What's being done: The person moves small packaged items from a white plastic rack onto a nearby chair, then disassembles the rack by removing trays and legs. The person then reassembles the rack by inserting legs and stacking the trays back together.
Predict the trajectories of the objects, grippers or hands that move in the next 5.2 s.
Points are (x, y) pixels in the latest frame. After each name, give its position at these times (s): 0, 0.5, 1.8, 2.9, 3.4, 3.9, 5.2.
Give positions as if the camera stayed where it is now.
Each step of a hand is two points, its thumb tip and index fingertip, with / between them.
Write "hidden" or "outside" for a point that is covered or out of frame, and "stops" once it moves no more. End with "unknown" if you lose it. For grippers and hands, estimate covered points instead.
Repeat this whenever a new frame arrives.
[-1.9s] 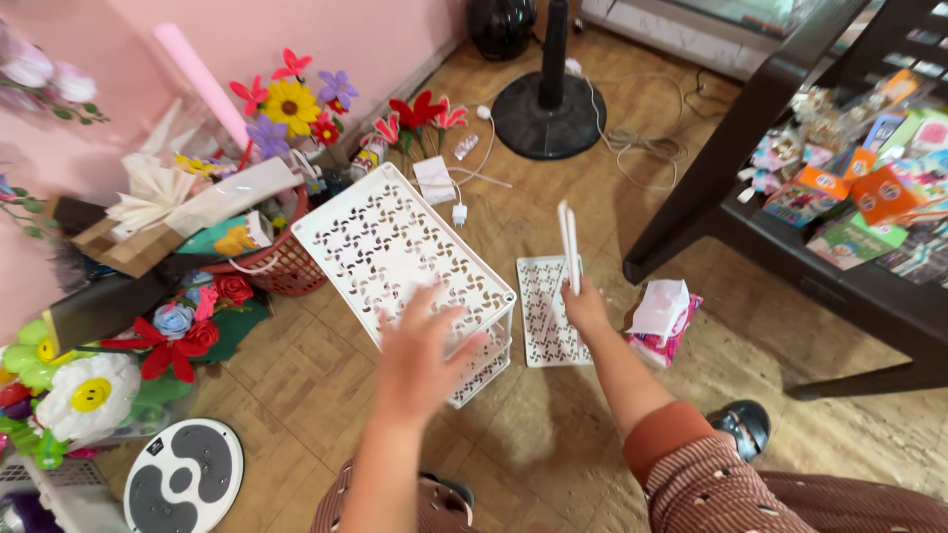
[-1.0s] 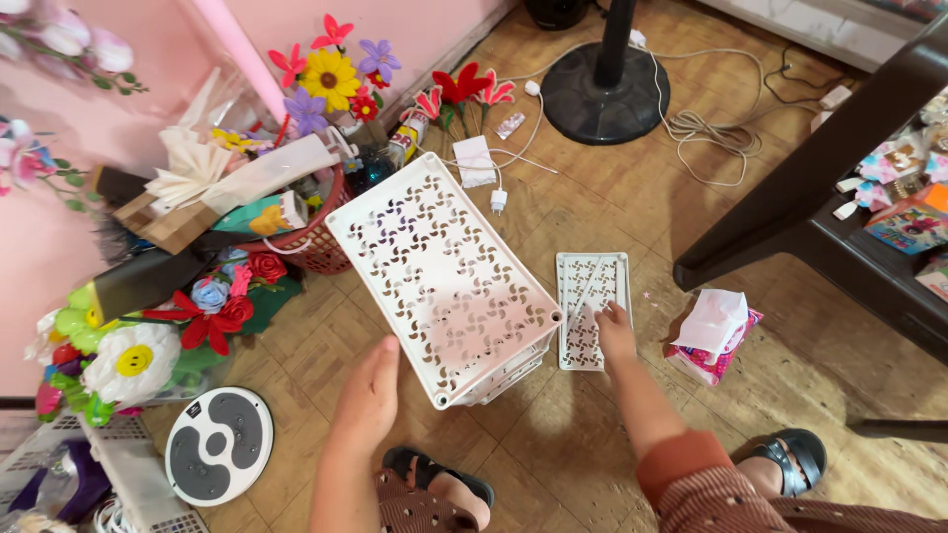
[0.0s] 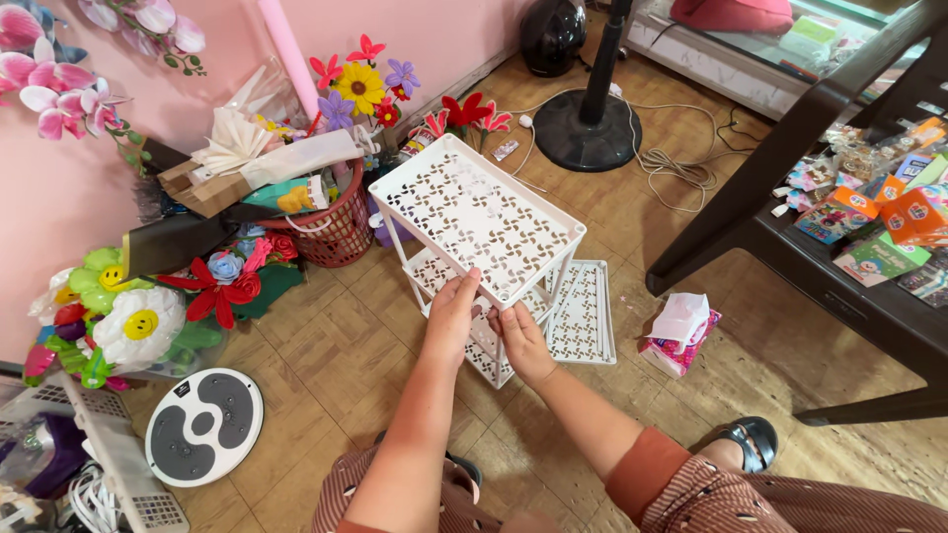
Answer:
white perforated plastic tray: (476, 219) (464, 212) (477, 227) (434, 237) (453, 220) (438, 217) (440, 217)
white plastic tiered rack: (477, 296) (475, 292) (470, 307) (463, 301) (459, 289) (451, 291) (458, 299)
left hand: (472, 273)/(480, 275) (438, 263)/(455, 265) (419, 263)/(413, 249) (458, 303)/(469, 272) (418, 296)/(451, 257) (455, 285)/(466, 254) (442, 289)/(467, 273)
right hand: (507, 311)/(491, 305) (565, 260)/(546, 250) (535, 288)/(514, 288) (525, 246)/(537, 233) (549, 257)/(539, 241) (513, 290)/(496, 276) (539, 229)/(535, 210)

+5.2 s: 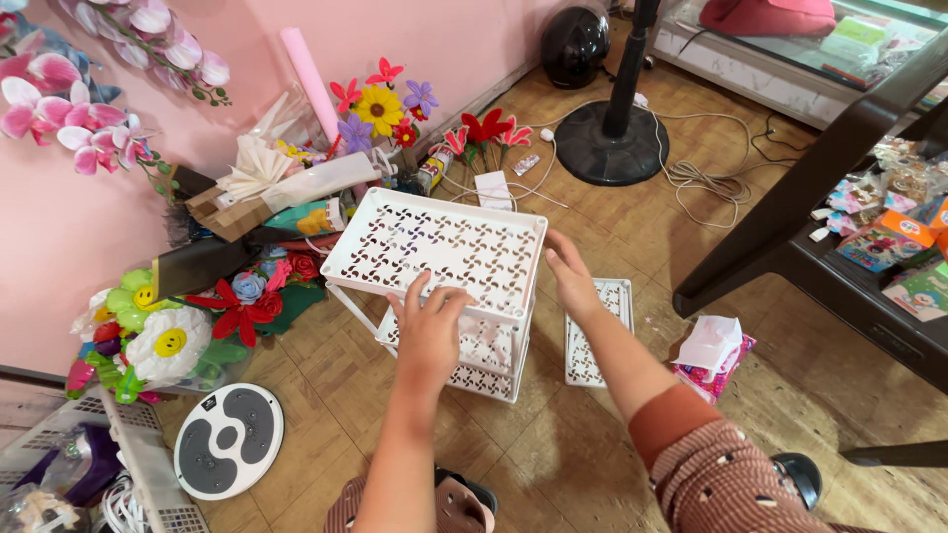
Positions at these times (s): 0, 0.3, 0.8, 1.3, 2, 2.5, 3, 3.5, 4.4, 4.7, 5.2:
white perforated plastic tray: (436, 253) (436, 264) (446, 254) (452, 254) (494, 294) (483, 268) (471, 232) (624, 236) (596, 327) stops
white plastic tiered rack: (462, 329) (456, 333) (462, 327) (483, 322) (499, 354) (504, 333) (509, 313) stops
white plastic rack leg: hidden hidden hidden hidden hidden hidden hidden (478, 366) (497, 341) (505, 331) (494, 318)
left hand: (446, 318)/(471, 302) (416, 306)/(365, 289) (440, 296)/(423, 274) (429, 299)/(418, 273) (425, 321)/(445, 285) (417, 314)/(433, 268) (443, 290)/(432, 248) (504, 316)/(503, 288) (523, 345)/(521, 327) (522, 333)/(521, 319) (504, 311)/(510, 310)
right hand: (549, 253)/(544, 233) (552, 253)/(525, 248) (566, 255)/(552, 269) (563, 252)/(548, 246) (524, 191)/(507, 192) (530, 187)/(514, 196) (552, 257)/(538, 223) (647, 292)/(648, 283) (625, 355)/(627, 353) (581, 356)/(568, 342) (555, 340)/(554, 353)

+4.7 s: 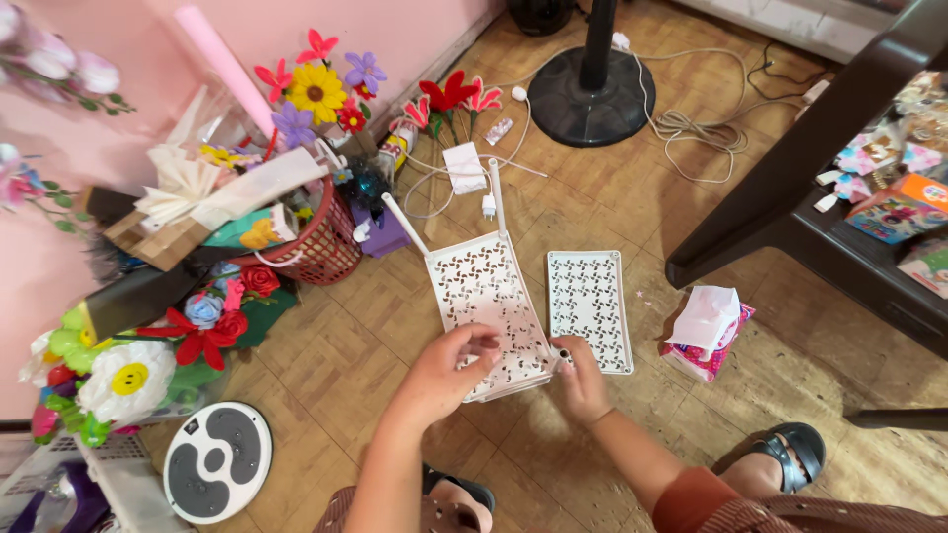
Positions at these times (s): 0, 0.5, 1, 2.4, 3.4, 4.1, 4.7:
white plastic tiered rack: (487, 315) (490, 323) (480, 328) (490, 323) (484, 344) (484, 349) (484, 339)
white plastic rack leg: (563, 357) (565, 345) (564, 333) (464, 390) (468, 410) (630, 329) (598, 307)
white plastic rack leg: (477, 355) (464, 340) (454, 351) (356, 396) (396, 373) (619, 323) (588, 306)
left hand: (497, 357)/(496, 337) (476, 329)/(484, 325) (462, 337)/(472, 357) (357, 358)/(373, 352) (408, 348)/(412, 329) (494, 350)/(494, 336) (517, 341)/(518, 332)
right hand: (569, 362)/(556, 345) (543, 339)/(543, 351) (544, 322)/(549, 352) (458, 391)/(460, 380) (453, 376)/(445, 362) (610, 344)/(610, 347) (592, 324)/(598, 316)

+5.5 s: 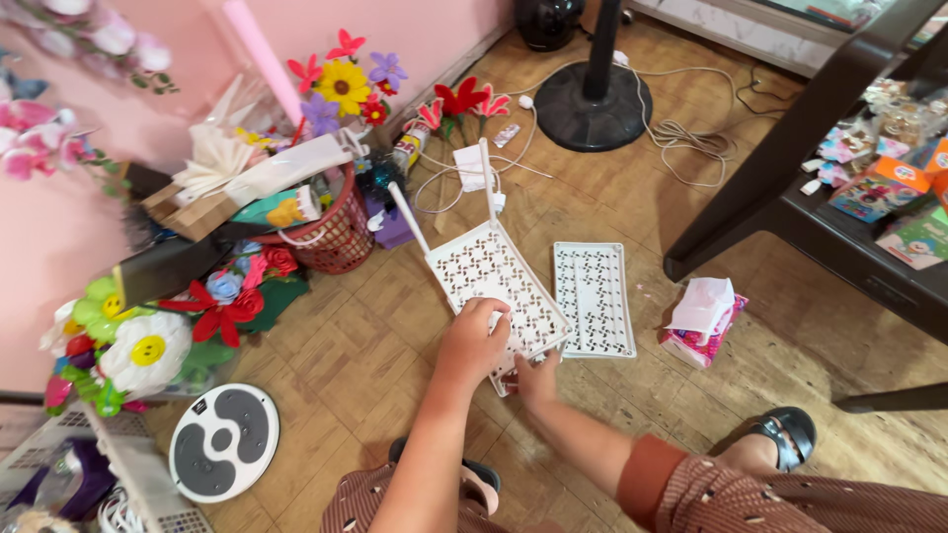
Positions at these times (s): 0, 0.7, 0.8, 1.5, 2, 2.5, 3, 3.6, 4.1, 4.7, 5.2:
white plastic tiered rack: (496, 301) (465, 314) (464, 309) (445, 295) (457, 297) (488, 300) (476, 302) (479, 299) (488, 300) (492, 299) (500, 294)
white plastic rack leg: (409, 219) (360, 337) (363, 328) (327, 315) (405, 335) (490, 362) (525, 333) (508, 308) (567, 282) (559, 268) (492, 326)
white plastic rack leg: (487, 181) (359, 255) (355, 250) (314, 245) (351, 263) (393, 315) (411, 341) (418, 320) (433, 316) (448, 316) (469, 312)
left hand: (505, 319)/(505, 312) (418, 345)/(397, 345) (420, 344)/(396, 338) (444, 360)/(430, 366) (430, 375)/(422, 370) (485, 382)/(485, 383) (403, 351)/(389, 352) (439, 327)/(433, 322) (454, 326)/(449, 323) (468, 329)/(462, 330) (479, 333)/(471, 320)
right hand: (519, 355)/(541, 344) (536, 303)/(538, 289) (539, 286)/(544, 273) (511, 284)/(508, 269) (503, 272)/(519, 245) (502, 366)/(487, 362) (503, 336)/(508, 358) (524, 302)/(528, 327) (541, 298)/(545, 325) (533, 281)/(538, 312) (469, 341)/(463, 335)

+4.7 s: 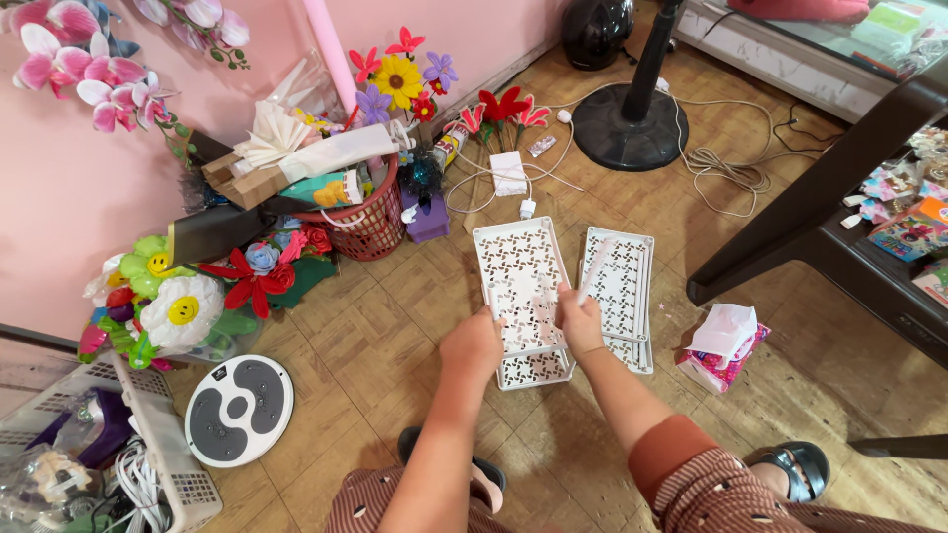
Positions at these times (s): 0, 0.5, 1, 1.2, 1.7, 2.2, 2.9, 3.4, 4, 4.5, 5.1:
white plastic tiered rack: (523, 296) (532, 292) (540, 289) (541, 286) (522, 285) (519, 285) (528, 256) (569, 252) (560, 223) (586, 270) (621, 265)
white plastic rack leg: (591, 272) (521, 321) (540, 289) (546, 286) (577, 237) (634, 290) hidden hidden hidden hidden hidden
white plastic rack leg: (492, 301) (512, 299) (531, 287) (537, 284) (569, 233) (622, 288) hidden hidden hidden hidden hidden
left hand: (501, 320)/(493, 321) (512, 325)/(503, 313) (525, 354)/(517, 315) (524, 350)/(519, 323) (516, 356)/(514, 337) (506, 327)/(497, 322) (505, 282)/(510, 280) (485, 285)/(495, 285) (477, 269)/(488, 259) (465, 274)/(481, 260) (581, 292)/(577, 257)
right hand: (562, 284)/(564, 314) (495, 335)/(490, 329) (516, 300)/(513, 323) (518, 297)/(516, 322) (542, 271)/(539, 284) (617, 314)/(619, 317) (642, 332)/(637, 329) (621, 293)/(611, 314) (648, 250)/(628, 259) (713, 223)/(697, 199) (620, 259)/(618, 260)

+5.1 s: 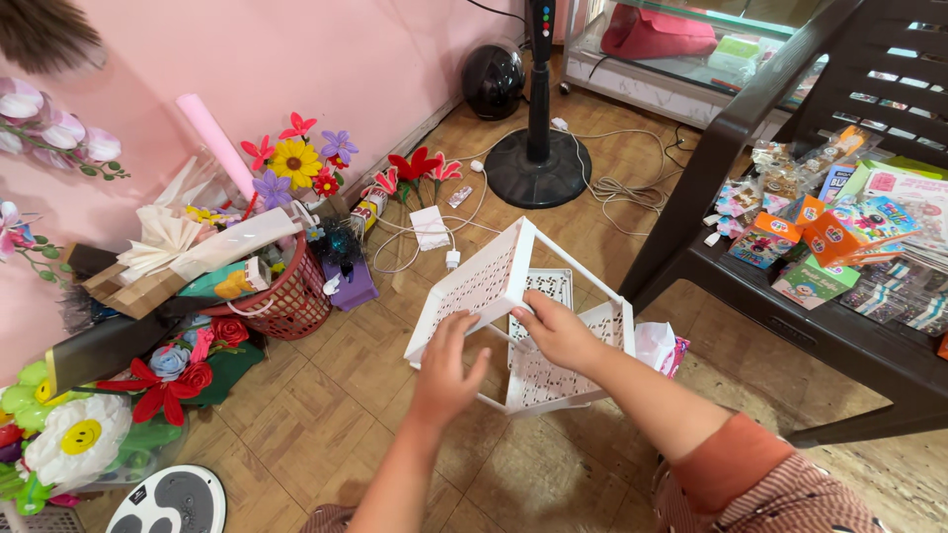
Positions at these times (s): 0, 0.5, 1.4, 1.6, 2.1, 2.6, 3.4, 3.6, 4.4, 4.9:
white plastic tiered rack: (518, 318) (483, 371) (489, 371) (497, 374) (498, 379) (489, 368) (476, 321) (457, 316) (480, 291) (490, 310)
left hand: (484, 352)/(472, 319) (481, 353)/(469, 322) (466, 376)/(460, 355) (455, 379)/(453, 354) (452, 375)/(445, 356) (445, 370)/(432, 355) (503, 388)/(486, 342) (505, 365)/(507, 366) (408, 357)/(420, 367) (464, 362)/(445, 329)
right hand: (515, 313)/(517, 313) (485, 350)/(488, 350) (521, 291)/(511, 290) (522, 294)/(517, 294) (518, 295)/(515, 306) (514, 302)/(515, 313) (488, 339)/(478, 316) (488, 344)/(485, 318) (581, 248)/(573, 258) (495, 330)/(499, 324)

